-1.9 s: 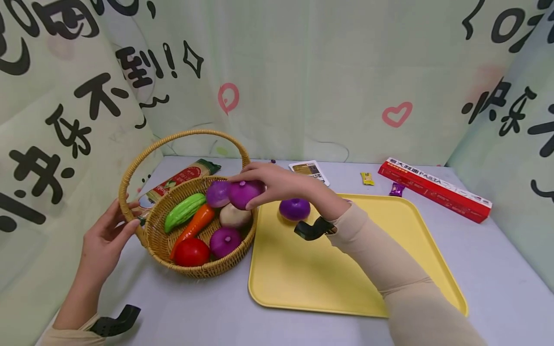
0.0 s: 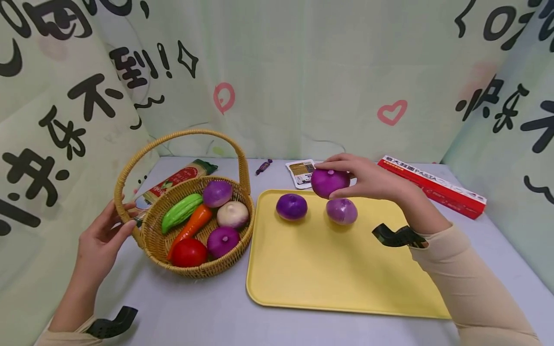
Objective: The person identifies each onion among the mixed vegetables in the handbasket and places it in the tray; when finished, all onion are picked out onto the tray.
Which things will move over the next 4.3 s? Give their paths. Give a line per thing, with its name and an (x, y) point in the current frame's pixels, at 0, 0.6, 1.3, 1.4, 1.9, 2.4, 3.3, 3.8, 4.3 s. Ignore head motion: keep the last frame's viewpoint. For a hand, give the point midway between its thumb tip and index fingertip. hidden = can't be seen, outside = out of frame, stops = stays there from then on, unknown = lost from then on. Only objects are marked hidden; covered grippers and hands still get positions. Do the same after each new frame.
magenta onion: (330, 182) (352, 188) (370, 202) (373, 203) (378, 205) (384, 206) (395, 214) stops
right hand: (329, 183) (351, 189) (369, 202) (371, 203) (377, 204) (383, 204) (395, 209) (397, 210) (402, 200)

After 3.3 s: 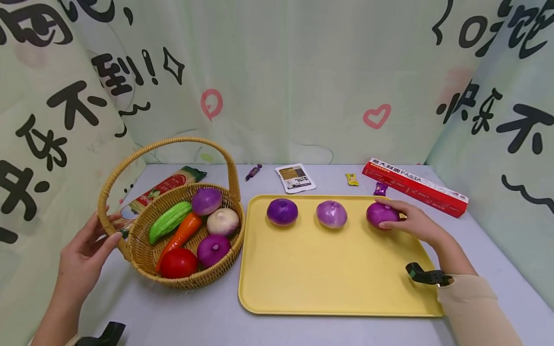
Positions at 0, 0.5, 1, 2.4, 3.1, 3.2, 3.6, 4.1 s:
right hand: (383, 210) (385, 211) (390, 201) (313, 184) (265, 185) (260, 186) (241, 189) (215, 195)

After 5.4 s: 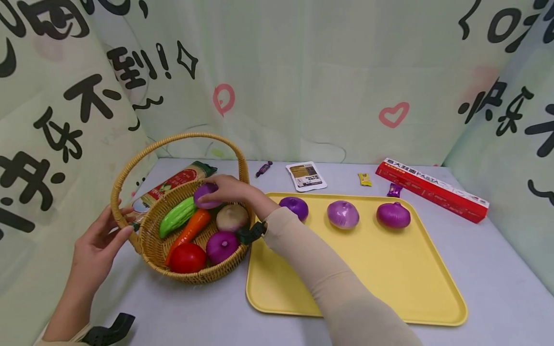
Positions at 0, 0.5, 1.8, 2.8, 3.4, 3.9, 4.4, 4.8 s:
violet onion: (207, 196) (208, 197) (204, 196) (214, 188) (235, 197) (261, 210) (281, 227) (284, 241)
right hand: (211, 189) (212, 192) (207, 195) (217, 187) (238, 197) (266, 212) (284, 231) (288, 244)

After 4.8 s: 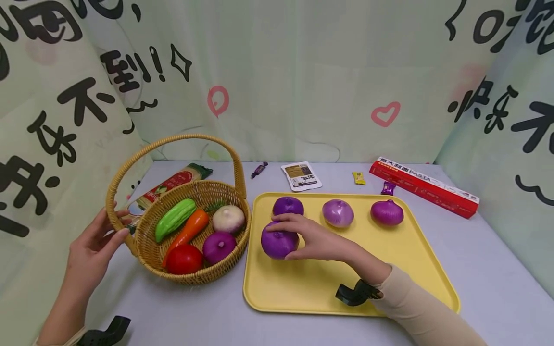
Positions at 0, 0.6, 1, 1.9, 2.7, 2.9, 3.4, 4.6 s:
violet onion: (280, 240) (285, 253) stops
right hand: (284, 243) (288, 255) (290, 257) (294, 238) (259, 214) (243, 213) (226, 208) (216, 215)

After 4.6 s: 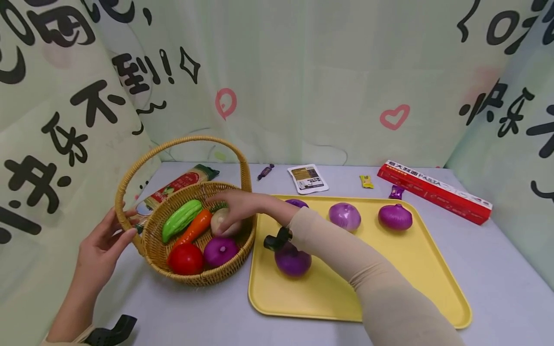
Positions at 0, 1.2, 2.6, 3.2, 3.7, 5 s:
white onion: (225, 223) (221, 225) (217, 216) (225, 208) (242, 211) (335, 220)
right hand: (222, 216) (227, 222) (219, 215) (225, 207) (244, 209) (338, 213)

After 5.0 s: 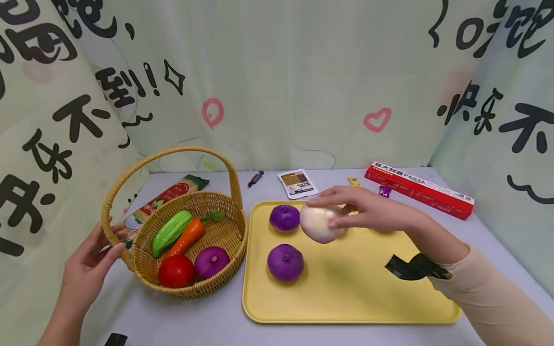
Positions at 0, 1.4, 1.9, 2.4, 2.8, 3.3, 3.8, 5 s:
white onion: (321, 222) (336, 256) stops
right hand: (325, 215) (339, 245) (342, 248) (348, 227) (333, 214) (273, 211) (221, 231) (208, 256)

